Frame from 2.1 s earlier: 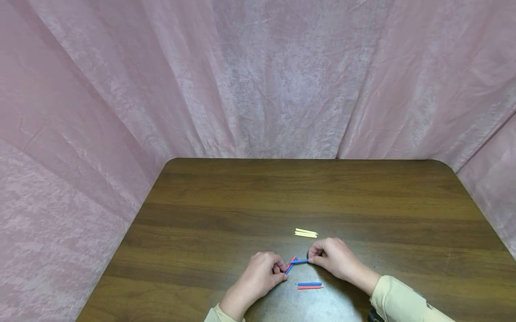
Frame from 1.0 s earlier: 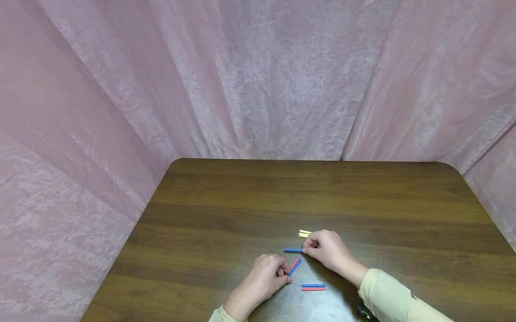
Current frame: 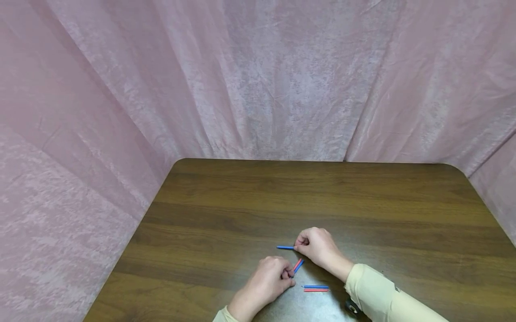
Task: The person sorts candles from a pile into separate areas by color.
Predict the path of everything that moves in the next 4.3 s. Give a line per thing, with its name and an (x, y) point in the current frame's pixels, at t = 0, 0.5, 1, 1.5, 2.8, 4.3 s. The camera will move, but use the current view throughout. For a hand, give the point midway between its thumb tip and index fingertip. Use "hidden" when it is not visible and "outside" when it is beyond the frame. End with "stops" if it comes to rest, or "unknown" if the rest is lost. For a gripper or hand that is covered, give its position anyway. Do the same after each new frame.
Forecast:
right hand: (293, 247) (291, 247) (291, 247) (291, 248) (295, 246) (306, 248)

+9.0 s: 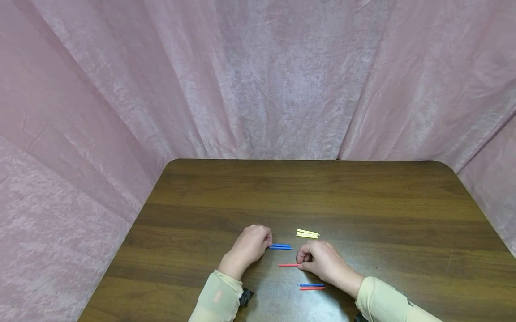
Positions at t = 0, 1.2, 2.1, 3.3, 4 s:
left hand: (267, 243) (266, 243) (271, 247) (284, 263) (289, 271)
right hand: (297, 264) (297, 263) (298, 263) (319, 285) (316, 277)

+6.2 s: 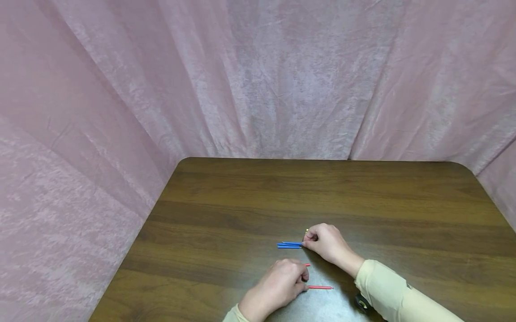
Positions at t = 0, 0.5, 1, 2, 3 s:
right hand: (302, 244) (299, 243) (299, 243) (301, 244) (314, 252)

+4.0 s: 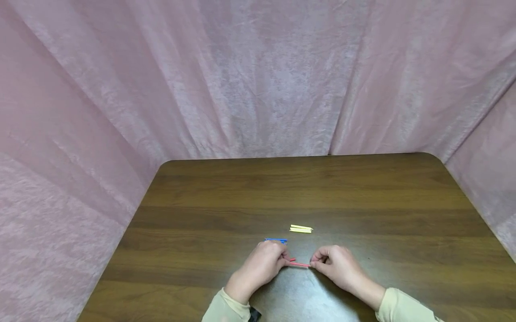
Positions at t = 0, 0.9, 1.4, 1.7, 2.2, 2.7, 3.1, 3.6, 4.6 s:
red candle: (298, 265) (302, 248) (312, 243) (317, 243) (322, 243) (325, 243) stops
left hand: (285, 262) (290, 247) (299, 243) (304, 243) (310, 243) (312, 243) (312, 244) (310, 244) (300, 246)
right hand: (308, 263) (305, 271) (302, 273) (300, 273) (299, 274) (299, 274) (300, 274) (300, 274) (299, 267)

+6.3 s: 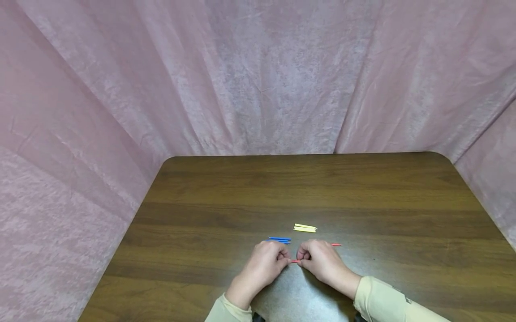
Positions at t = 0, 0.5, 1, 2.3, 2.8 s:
red candle: (295, 261) (296, 261) (301, 261) (327, 251) (328, 248)
right hand: (297, 261) (300, 260) (309, 260) (335, 251) (337, 248)

